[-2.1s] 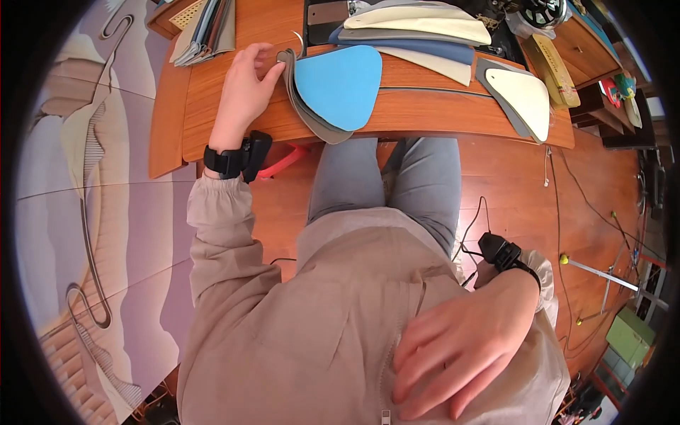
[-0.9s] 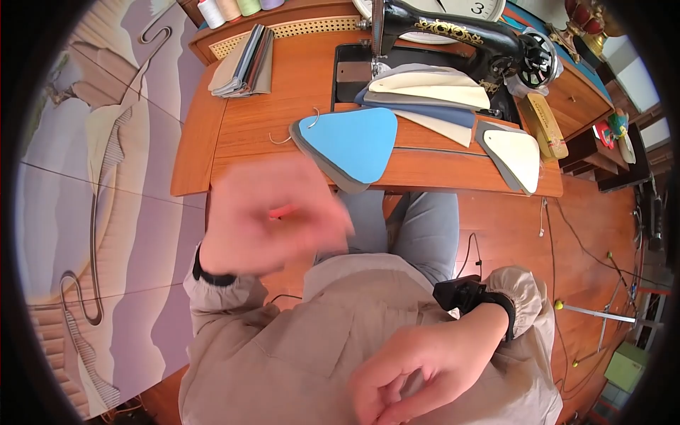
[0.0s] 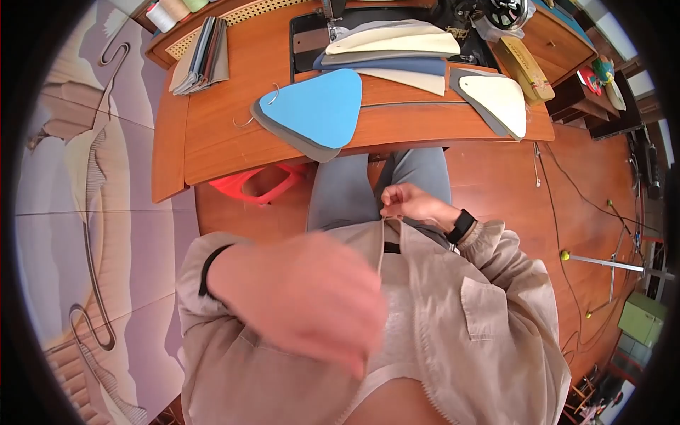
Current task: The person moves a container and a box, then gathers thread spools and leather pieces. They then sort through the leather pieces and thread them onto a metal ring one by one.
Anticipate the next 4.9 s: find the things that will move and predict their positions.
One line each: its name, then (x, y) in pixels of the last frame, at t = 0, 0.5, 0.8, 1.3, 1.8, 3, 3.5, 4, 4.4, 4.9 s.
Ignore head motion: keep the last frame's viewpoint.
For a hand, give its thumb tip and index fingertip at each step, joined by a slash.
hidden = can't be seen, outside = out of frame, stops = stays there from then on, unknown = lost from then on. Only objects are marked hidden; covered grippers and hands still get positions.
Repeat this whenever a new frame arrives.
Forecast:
left hand: (361, 338)/(371, 335) (385, 237)/(384, 217) (376, 230)/(385, 219) (378, 227)/(381, 224) (350, 204)/(345, 198) (243, 114)/(229, 106) (238, 115)/(235, 115) (256, 127)/(251, 125) (251, 113)/(250, 117) (257, 110)/(262, 106)
right hand: (381, 213)/(390, 208) (386, 213)/(387, 209) (387, 213)/(388, 210) (392, 217)/(397, 214) (431, 216)/(437, 212) (362, 98)/(362, 103) stops

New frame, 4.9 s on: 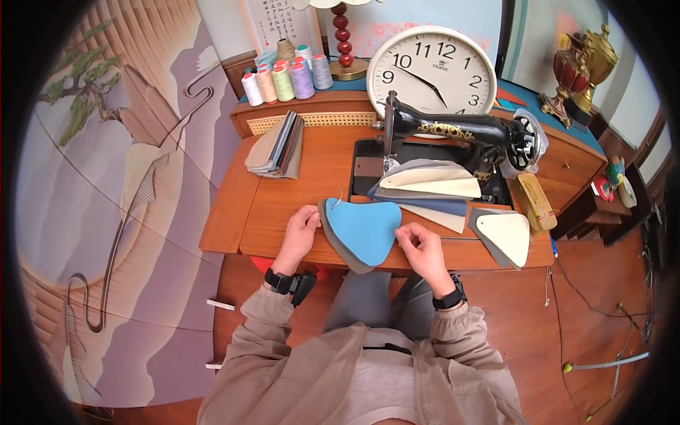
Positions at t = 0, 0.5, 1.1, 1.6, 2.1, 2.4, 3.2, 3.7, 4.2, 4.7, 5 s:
bunch of leather swatches on a metal ring: (360, 232) (382, 232) (396, 244) (396, 253) stops
cream leather piece: (506, 236) (506, 236) (506, 236) (506, 236) (506, 236) (506, 236) (508, 232) (510, 231) (505, 231) (427, 225) (427, 225)
left hand: (317, 215)/(321, 213) (374, 231)/(378, 223) (395, 226)/(394, 206) (407, 238)/(409, 225) (400, 251)/(408, 238) (395, 235)/(403, 228) (386, 231)/(393, 226) (387, 229)/(392, 227) (388, 231)/(394, 227) (394, 234)/(401, 230) (394, 232)/(400, 232)
right hand: (397, 232)/(398, 236) (411, 225)/(403, 217) (424, 221)/(415, 221) (413, 229)/(408, 226) (414, 227)/(408, 228) (416, 225)/(410, 225) (487, 233)/(488, 228) (491, 232)/(491, 230) (485, 221)/(486, 218) (423, 227)/(417, 217) (425, 227)/(417, 219)

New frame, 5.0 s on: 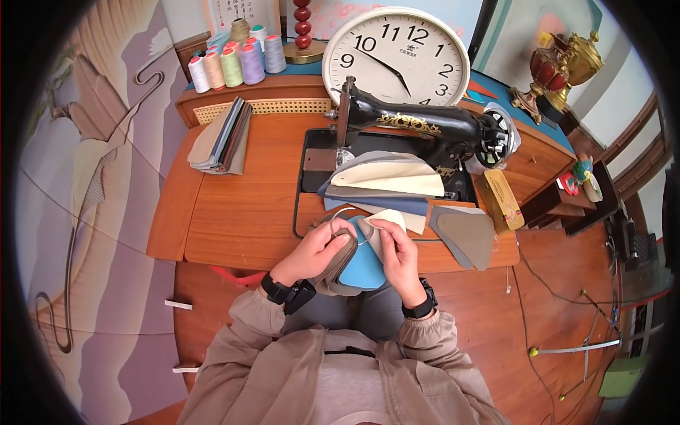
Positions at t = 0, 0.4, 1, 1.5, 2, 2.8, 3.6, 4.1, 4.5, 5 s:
cream leather piece: (385, 227) (381, 231) (377, 241) (378, 240) (377, 253) (375, 255) (364, 262) stops
taupe leather piece: (467, 235) (467, 235) (467, 235) (467, 235) (474, 232) (440, 233) (391, 229) stops
right hand: (383, 232)/(374, 222) (383, 235)/(376, 228) (363, 256)/(359, 251) (358, 243)/(355, 241) (441, 229)/(448, 221) (413, 231)/(414, 225) (376, 237)/(374, 229) (374, 243)/(376, 237) (373, 244)/(376, 234) (377, 239)/(378, 234)

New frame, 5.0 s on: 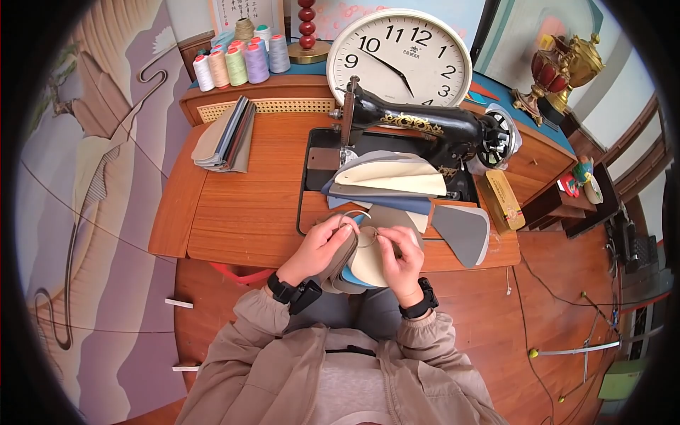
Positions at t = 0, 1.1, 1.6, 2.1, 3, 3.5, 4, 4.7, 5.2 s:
bunch of leather swatches on a metal ring: (344, 262) (348, 261) (344, 259) (351, 261) (359, 257) (357, 258) (354, 259) stops
cream leather piece: (367, 263) (361, 259) (359, 272) (370, 274) (381, 279) (381, 280) stops
taupe leather piece: (391, 225) (377, 227) (369, 228) (376, 223) (391, 244) (386, 247) (381, 247) (372, 250) (369, 254)
dark gray leather piece: (462, 233) (462, 233) (462, 233) (462, 233) (468, 227) (464, 223) (444, 224) (397, 225) (394, 229)
left hand: (349, 227)/(355, 233) (338, 222)/(347, 226) (343, 229)/(354, 226) (356, 256)/(360, 242) (348, 234)/(357, 228) stops
right hand: (381, 237)/(382, 232) (368, 247)/(367, 239) (358, 245)/(357, 239) (369, 233)/(365, 232) (442, 231)/(445, 226) (459, 228)/(458, 229) (437, 228)/(439, 226) (394, 244)/(383, 229) (378, 240)/(378, 235)

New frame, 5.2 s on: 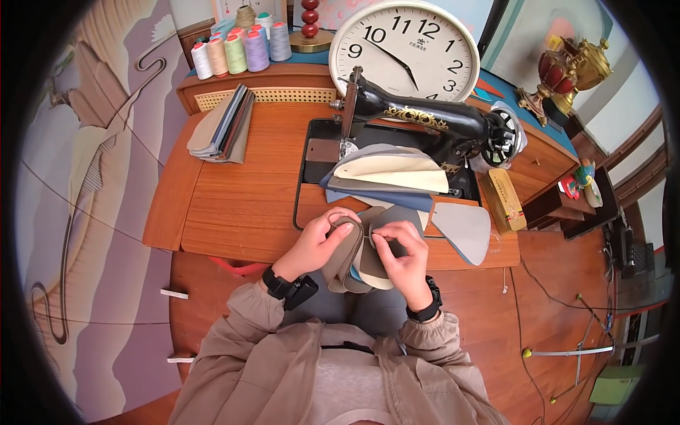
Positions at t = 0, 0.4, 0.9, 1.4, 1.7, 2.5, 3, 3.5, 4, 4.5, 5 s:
taupe leather piece: (369, 253) (363, 267) (374, 272) (378, 271) (378, 270) hidden hidden hidden hidden hidden hidden
dark gray leather piece: (395, 227) (386, 231) (381, 242) (392, 248) (392, 250) (382, 259) (383, 266) (383, 270) (381, 272) (380, 273) (380, 287)
light gray leather piece: (464, 231) (464, 231) (464, 231) (467, 225) (464, 219) (407, 228) (404, 230) (397, 229) (395, 235) stops
left hand: (349, 226)/(357, 221) (350, 232)/(360, 221) (356, 239)/(361, 232) (353, 236)/(357, 228) (352, 234)/(356, 226) stops
right hand: (377, 237)/(377, 232) (367, 237)/(363, 236) (393, 230)/(394, 227) (447, 227)/(449, 224) (464, 226)/(464, 224) (391, 240)/(387, 230) (399, 251)/(386, 234) (388, 247)/(384, 232) (387, 262)/(376, 241) (380, 258)/(374, 247) (368, 242)/(366, 238)

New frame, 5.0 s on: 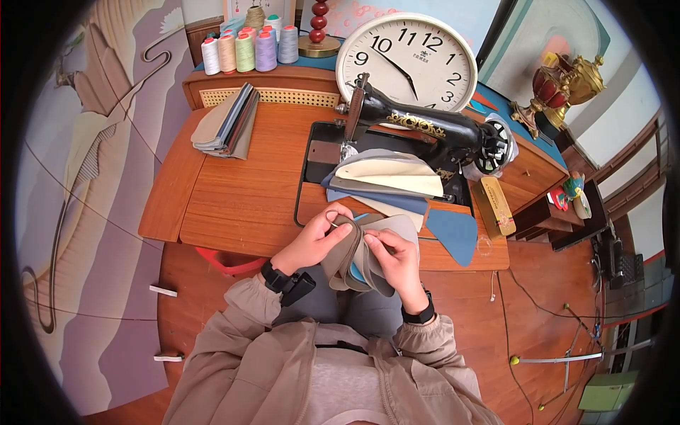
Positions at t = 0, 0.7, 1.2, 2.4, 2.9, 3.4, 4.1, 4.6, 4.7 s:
dark gray leather piece: (379, 282) (380, 281) (379, 282) (376, 282) (375, 282) (369, 286) (362, 291) (369, 288) (370, 287)
light gray leather piece: (395, 236) (397, 244) (395, 245) (380, 238) (377, 239) (375, 248) (371, 262) (363, 259) (364, 259)
steel blue leather piece: (454, 234) (458, 230) (460, 226) (409, 223) (406, 227) (403, 225) (383, 235) (378, 251) (378, 248)
left hand: (349, 227)/(353, 221) (352, 235)/(358, 230) stops
right hand: (367, 239)/(365, 235) (428, 226)/(434, 219) (451, 229)/(458, 221) (400, 235)/(396, 228) (394, 237)/(390, 226) (395, 240)/(384, 231) (362, 240)/(360, 232) (374, 218)/(369, 211) (378, 214)/(371, 202)

